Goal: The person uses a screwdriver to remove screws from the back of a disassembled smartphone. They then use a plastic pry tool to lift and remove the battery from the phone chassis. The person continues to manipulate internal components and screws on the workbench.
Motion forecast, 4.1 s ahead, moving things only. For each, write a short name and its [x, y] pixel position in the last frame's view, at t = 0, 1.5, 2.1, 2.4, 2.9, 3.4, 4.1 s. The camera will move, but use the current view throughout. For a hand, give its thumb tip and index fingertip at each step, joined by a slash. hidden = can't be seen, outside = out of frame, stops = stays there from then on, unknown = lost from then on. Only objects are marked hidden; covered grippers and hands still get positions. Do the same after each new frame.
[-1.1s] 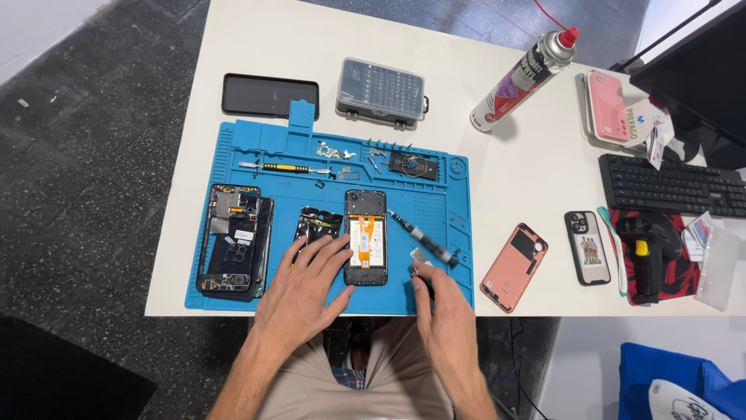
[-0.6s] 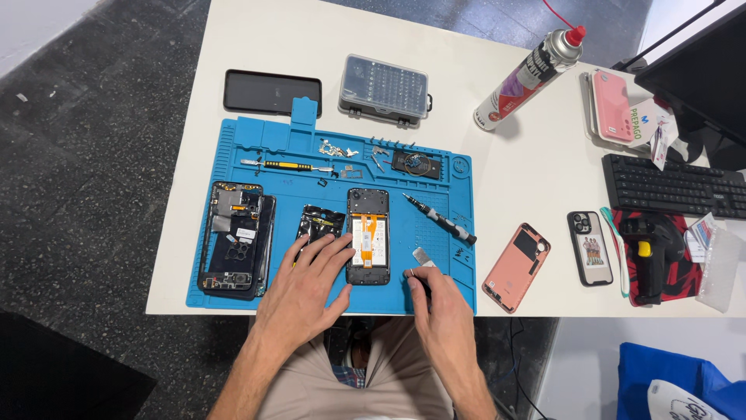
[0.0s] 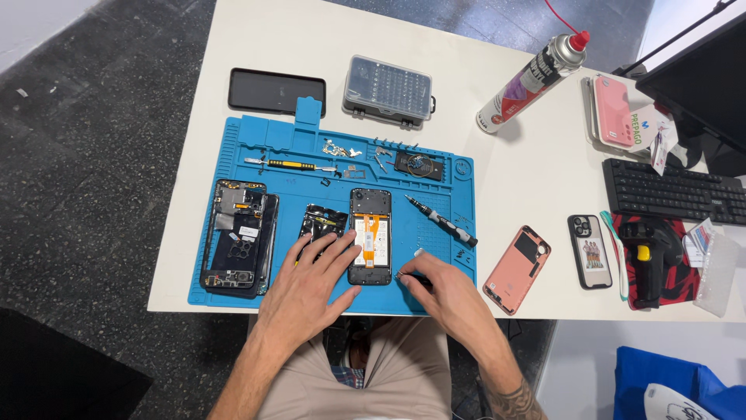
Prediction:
left hand: [358, 289]/[359, 245] [360, 286]/[363, 253] [360, 285]/[363, 253] [359, 285]/[363, 253] [360, 285]/[363, 253] [360, 284]/[364, 248] [349, 244]/[384, 215]
right hand: [402, 277]/[401, 279] [401, 276]/[401, 281] [401, 275]/[399, 281] [398, 270]/[402, 278] [400, 273]/[400, 279] [398, 282]/[398, 284] [348, 288]/[398, 249]

